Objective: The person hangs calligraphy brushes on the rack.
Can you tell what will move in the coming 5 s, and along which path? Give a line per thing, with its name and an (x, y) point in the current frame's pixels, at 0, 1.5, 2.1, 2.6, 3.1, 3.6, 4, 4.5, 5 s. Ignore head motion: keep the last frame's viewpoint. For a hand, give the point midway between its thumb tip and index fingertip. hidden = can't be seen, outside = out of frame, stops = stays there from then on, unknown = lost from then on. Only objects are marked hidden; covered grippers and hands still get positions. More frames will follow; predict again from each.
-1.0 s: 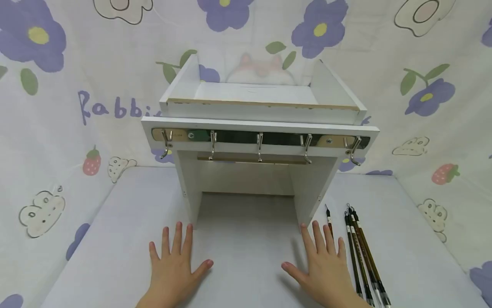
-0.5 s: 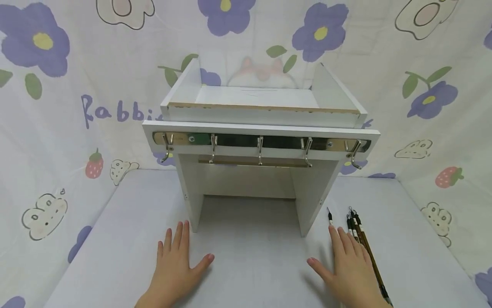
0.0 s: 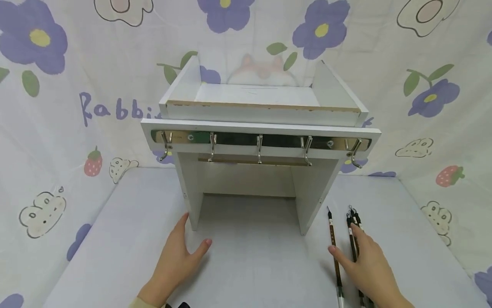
brown calligraphy brush with black cap: (371, 259) (371, 259) (371, 259) (371, 259) (371, 259) (370, 257) (371, 255) (381, 256) (386, 239)
left hand: (207, 219) (205, 197) (207, 189) (204, 190) stops
right hand: (337, 228) (364, 229) (365, 233) (363, 236) (363, 237) (360, 237) (361, 237) (368, 233) (373, 218)

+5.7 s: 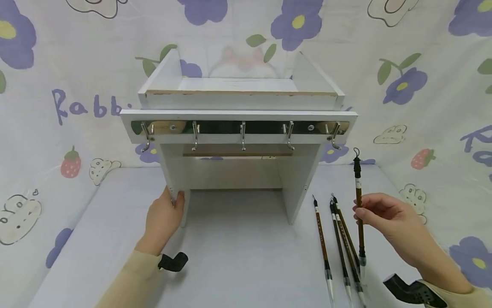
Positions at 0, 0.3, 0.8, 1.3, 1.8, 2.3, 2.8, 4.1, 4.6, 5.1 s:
brown calligraphy brush with black cap: (360, 218) (356, 218) (349, 213) (347, 215) (338, 209) (328, 207) (318, 197) (315, 193) stops
right hand: (351, 205) (347, 205) (340, 201) (338, 202) (331, 198) (323, 196) (314, 191) (331, 190) (337, 201) (339, 208)

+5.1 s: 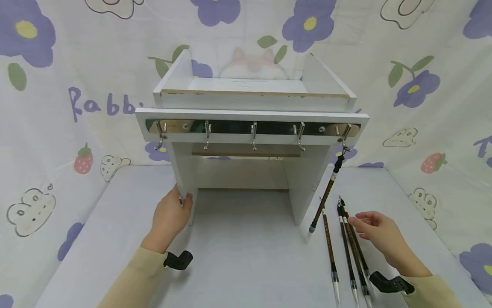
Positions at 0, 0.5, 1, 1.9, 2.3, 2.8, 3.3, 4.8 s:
slim reddish-brown calligraphy brush: (357, 243) (357, 243) (357, 243) (356, 239) (356, 238) (362, 232) (370, 220) (366, 197)
right hand: (346, 211) (348, 215) (346, 220) (345, 221) (346, 222) (352, 218) (355, 203) (358, 188)

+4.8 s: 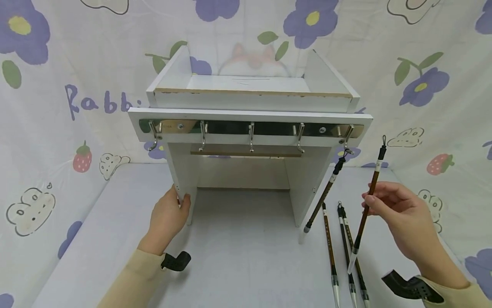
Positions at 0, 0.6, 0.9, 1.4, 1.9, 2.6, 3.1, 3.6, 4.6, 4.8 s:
slim reddish-brown calligraphy brush: (367, 204) (366, 203) (360, 204) (345, 206) (327, 208) (320, 207) (320, 207) (319, 206) (298, 204) (294, 200)
right hand: (360, 190) (360, 191) (355, 195) (341, 199) (323, 199) (315, 197) (314, 197) (313, 195) (296, 197) (292, 196)

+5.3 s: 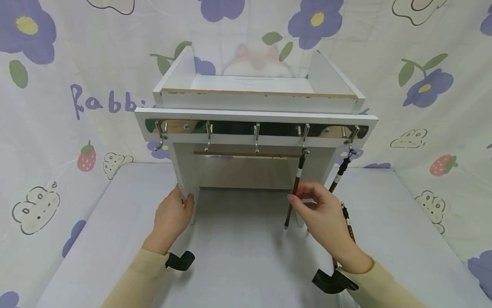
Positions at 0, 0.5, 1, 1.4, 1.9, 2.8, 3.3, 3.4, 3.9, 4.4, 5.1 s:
right hand: (292, 191) (293, 190) (297, 192) (305, 199) (325, 209) (345, 214) (347, 218) (347, 220) (348, 223) (346, 225) (347, 229)

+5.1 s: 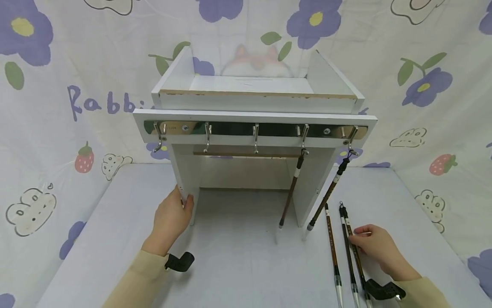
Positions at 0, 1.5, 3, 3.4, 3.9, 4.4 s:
dark brown calligraphy brush with gold lettering: (357, 254) (364, 235) (359, 211) (345, 209) (327, 210) (312, 213)
right hand: (347, 228) (352, 208) (356, 200) (342, 199) (324, 200) (310, 202)

